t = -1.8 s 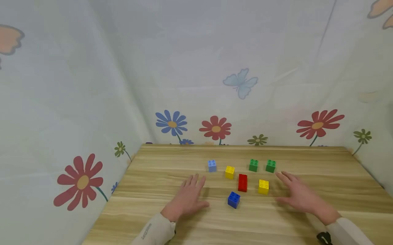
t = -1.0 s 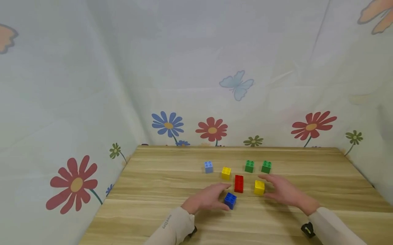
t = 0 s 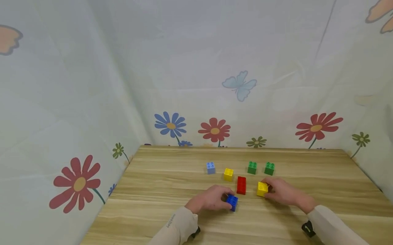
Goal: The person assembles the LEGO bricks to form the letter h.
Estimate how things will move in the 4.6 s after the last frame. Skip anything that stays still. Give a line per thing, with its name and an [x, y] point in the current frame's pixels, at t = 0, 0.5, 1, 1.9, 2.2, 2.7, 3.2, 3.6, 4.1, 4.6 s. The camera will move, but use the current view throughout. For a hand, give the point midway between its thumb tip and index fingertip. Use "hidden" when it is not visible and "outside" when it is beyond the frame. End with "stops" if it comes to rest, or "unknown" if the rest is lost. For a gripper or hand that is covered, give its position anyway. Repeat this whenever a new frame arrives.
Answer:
yellow square brick: [262, 189] [259, 190] [254, 191] [250, 191] [249, 190] [247, 190] [245, 190] [245, 190] [244, 189] [241, 190]
right hand: [256, 188] [253, 189] [247, 190] [243, 189] [242, 188] [241, 189] [239, 191] [239, 190] [238, 189] [235, 189]

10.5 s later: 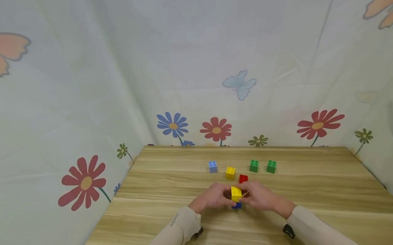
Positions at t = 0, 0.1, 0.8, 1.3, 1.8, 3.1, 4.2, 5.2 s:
dark blue square brick: [237, 204] [237, 204] [236, 205] [235, 205] [235, 205] [203, 191] [199, 189] [199, 189]
yellow square brick: [236, 194] [237, 194] [235, 194] [233, 194] [234, 194] [202, 182] hidden [198, 180]
left hand: [232, 198] [231, 199] [231, 198] [228, 198] [231, 196] [201, 183] [221, 171] [230, 169]
right hand: [230, 193] [230, 193] [230, 195] [242, 184] [251, 182] [261, 174] [265, 166] [266, 161]

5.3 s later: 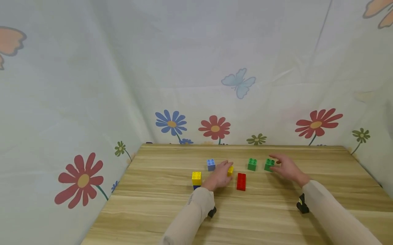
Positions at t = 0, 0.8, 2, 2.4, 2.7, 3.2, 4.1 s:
yellow square brick: [230, 171] [230, 177] [241, 176] [248, 170] [250, 171] [252, 174] [258, 176]
green square brick: [270, 165] [270, 167] [267, 176] [264, 177] [261, 177] [260, 178] hidden
left hand: [228, 168] [227, 177] [239, 174] [246, 168] [248, 169] [251, 171] [256, 175]
right hand: [264, 160] [262, 166] [259, 174] [256, 175] [253, 176] stops

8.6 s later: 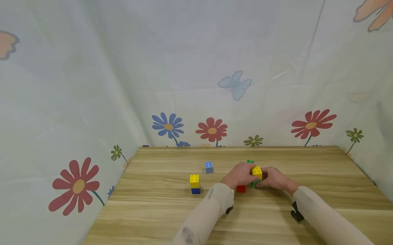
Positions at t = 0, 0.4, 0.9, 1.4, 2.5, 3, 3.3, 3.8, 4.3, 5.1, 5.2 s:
left hand: [252, 174] [252, 174] [252, 174] [251, 174] [251, 174] [252, 173] [252, 174] [251, 175] [245, 170] [196, 171] [193, 172]
right hand: [249, 179] [249, 180] [249, 180] [249, 179] [250, 180] [250, 180] [250, 179] [250, 179] [251, 176] [244, 170] [240, 175]

